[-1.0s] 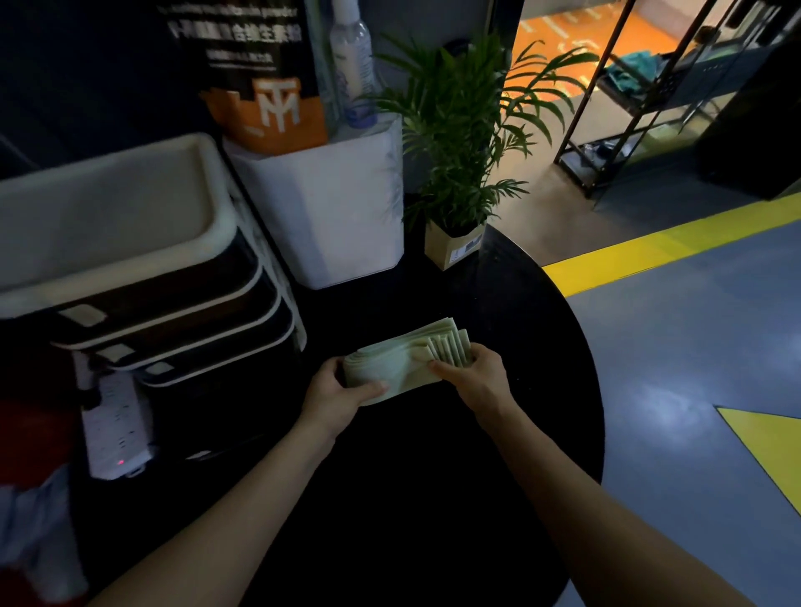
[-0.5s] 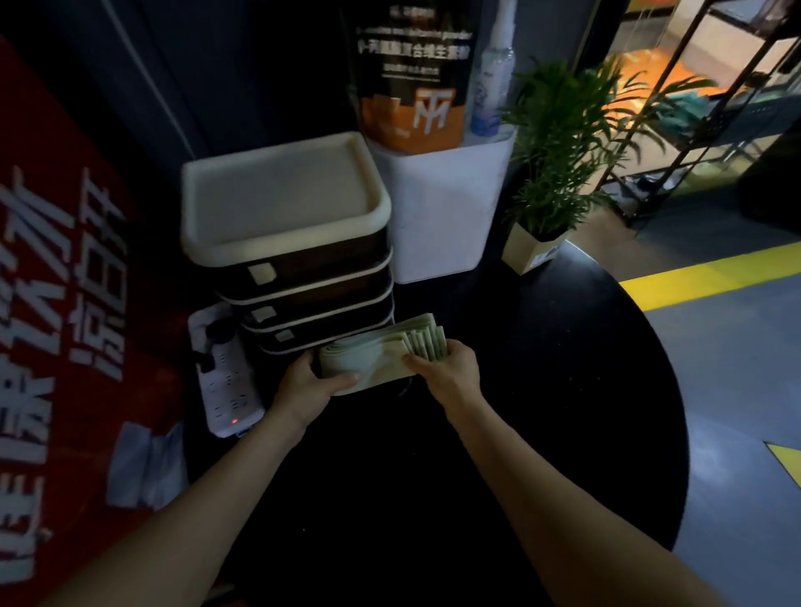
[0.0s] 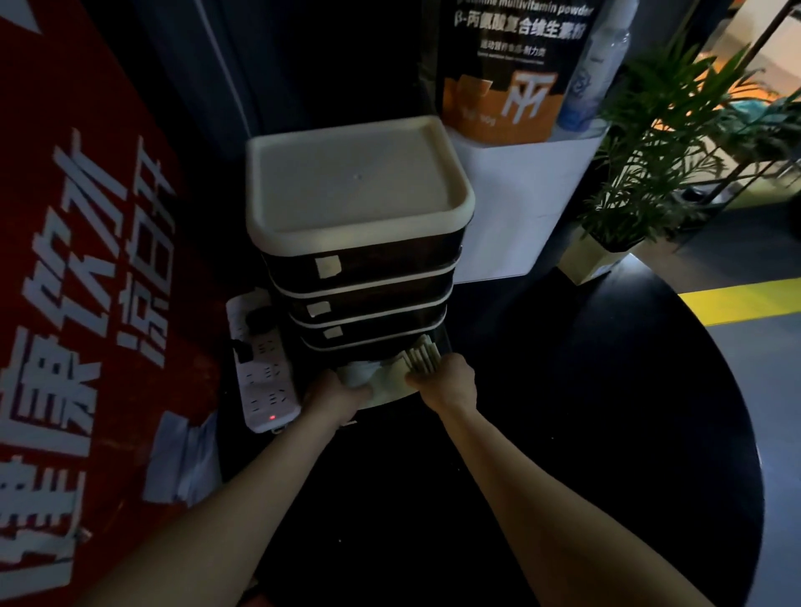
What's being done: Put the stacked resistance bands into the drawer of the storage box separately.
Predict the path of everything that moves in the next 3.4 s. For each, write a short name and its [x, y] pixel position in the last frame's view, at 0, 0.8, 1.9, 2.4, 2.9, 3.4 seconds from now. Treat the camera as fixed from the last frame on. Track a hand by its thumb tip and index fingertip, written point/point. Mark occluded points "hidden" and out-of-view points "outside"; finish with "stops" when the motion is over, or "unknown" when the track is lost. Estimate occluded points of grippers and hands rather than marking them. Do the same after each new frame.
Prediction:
stack of pale green resistance bands: [388, 374] [387, 377] [387, 349] [387, 348] hidden hidden
dark translucent plastic drawer: [382, 386] [382, 386] [386, 366] [382, 358] [381, 349] [378, 349]
left hand: [370, 387]/[340, 374] [374, 410]/[399, 380] [353, 375]/[366, 345] [344, 371]/[300, 328] [340, 352]/[298, 327] [329, 365]/[304, 338]
right hand: [408, 375]/[427, 371] [431, 398]/[427, 353] [423, 362]/[408, 333] [429, 354]/[445, 298] [425, 331]/[442, 302] [428, 342]/[443, 317]

